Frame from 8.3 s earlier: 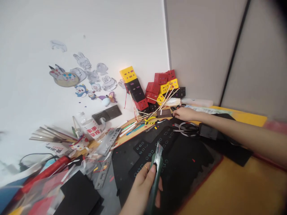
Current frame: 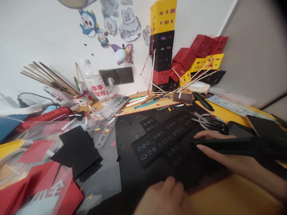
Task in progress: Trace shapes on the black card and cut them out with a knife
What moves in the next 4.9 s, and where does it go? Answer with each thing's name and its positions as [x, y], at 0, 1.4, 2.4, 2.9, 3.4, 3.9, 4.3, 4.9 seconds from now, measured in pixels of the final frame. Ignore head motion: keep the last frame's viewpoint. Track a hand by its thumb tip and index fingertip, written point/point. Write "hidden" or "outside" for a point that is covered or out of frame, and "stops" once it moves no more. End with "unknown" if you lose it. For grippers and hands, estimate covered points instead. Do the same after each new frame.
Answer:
dark green utility knife: [242, 147] [234, 143] [215, 148] [215, 149] [215, 152] [217, 157] [216, 156] [218, 147]
black card with traced shapes: [164, 139] [164, 138] [157, 141] stops
right hand: [198, 144]/[196, 140] [186, 139]/[184, 137] [174, 151]/[171, 149] [173, 152]/[169, 150] [173, 152]/[170, 151] [175, 154]/[171, 152] [175, 155]/[173, 153] [175, 148]/[174, 146]

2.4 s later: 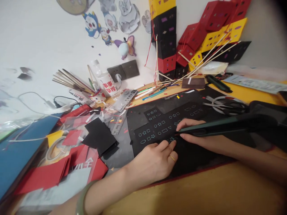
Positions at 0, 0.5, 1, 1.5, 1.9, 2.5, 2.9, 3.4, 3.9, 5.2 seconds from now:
dark green utility knife: [226, 127] [227, 128] [226, 131] [229, 136] [228, 135] [231, 126] [229, 127] [227, 127] [227, 130] [228, 126]
black card with traced shapes: [165, 127] [165, 127] [165, 126] [165, 127] [165, 128] [165, 128] [164, 128] [164, 127] [164, 128] [160, 133]
left hand: [174, 159]/[171, 155] [175, 159]/[172, 154] [174, 159]/[172, 154] [174, 160]/[171, 155] [173, 159]/[172, 155] [175, 157]/[175, 154] [175, 157]/[176, 155] [175, 158]/[176, 155] [175, 157]/[175, 155] [190, 153]/[187, 145]

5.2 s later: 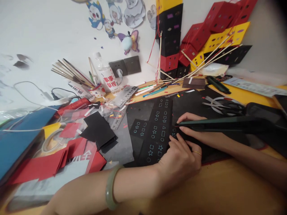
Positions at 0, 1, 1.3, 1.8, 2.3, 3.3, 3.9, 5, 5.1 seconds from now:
dark green utility knife: [226, 124] [225, 127] [225, 126] [227, 127] [211, 125] [212, 128] [212, 119] [208, 120] [208, 120]
black card with traced shapes: [159, 129] [159, 130] [159, 131] [163, 124] stops
left hand: [188, 149]/[185, 142] [185, 149]/[185, 142] [185, 149]/[184, 142] [163, 153]/[163, 151] [157, 149]/[159, 149] [156, 149]/[160, 148] stops
right hand: [181, 127]/[179, 124] [182, 129]/[180, 127] [181, 128]/[180, 126] [183, 133]/[180, 131] [174, 136]/[170, 135] [175, 138]/[172, 137] [175, 131]/[173, 130] [173, 135]/[170, 132] [173, 134]/[170, 132]

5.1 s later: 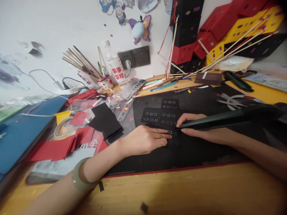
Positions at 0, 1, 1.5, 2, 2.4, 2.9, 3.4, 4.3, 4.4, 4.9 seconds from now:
dark green utility knife: [226, 118] [229, 113] [249, 111] [244, 118] [241, 120] [240, 125] [240, 121] [230, 126] [230, 125] [226, 124]
black card with traced shapes: [170, 119] [171, 119] [166, 124] [168, 118] [168, 118] [168, 118] [169, 119] [168, 125] stops
left hand: [162, 143]/[166, 145] [165, 145]/[165, 143] [199, 150]/[199, 138] [185, 140]/[181, 129] [184, 139]/[180, 129] [182, 139]/[179, 129] [182, 131]/[177, 131] [179, 120]/[183, 125] stops
right hand: [182, 131]/[179, 128] [185, 126]/[184, 124] [189, 116]/[188, 113] [190, 122]/[188, 119] [191, 123]/[187, 120] [192, 124]/[189, 122] [196, 109]/[194, 102] stops

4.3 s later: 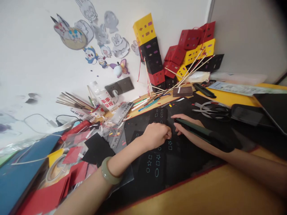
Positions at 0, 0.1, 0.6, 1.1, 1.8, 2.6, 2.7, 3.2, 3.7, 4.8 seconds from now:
dark green utility knife: [203, 133] [203, 132] [200, 131] [209, 126] [213, 121] [219, 114] [216, 115] [189, 121] [189, 125] [192, 130]
black card with traced shapes: [156, 142] [156, 142] [157, 143] [157, 143] [155, 140] [152, 136] [151, 136] [148, 136] [148, 137] [148, 138]
left hand: [165, 135]/[169, 138] [165, 135]/[169, 138] [166, 134]/[170, 137] [166, 138]/[160, 113] [172, 158]/[170, 126] [156, 151]/[170, 139] [155, 151]/[166, 139] [155, 160]/[157, 156] [157, 160]/[157, 157] [158, 160]/[157, 159]

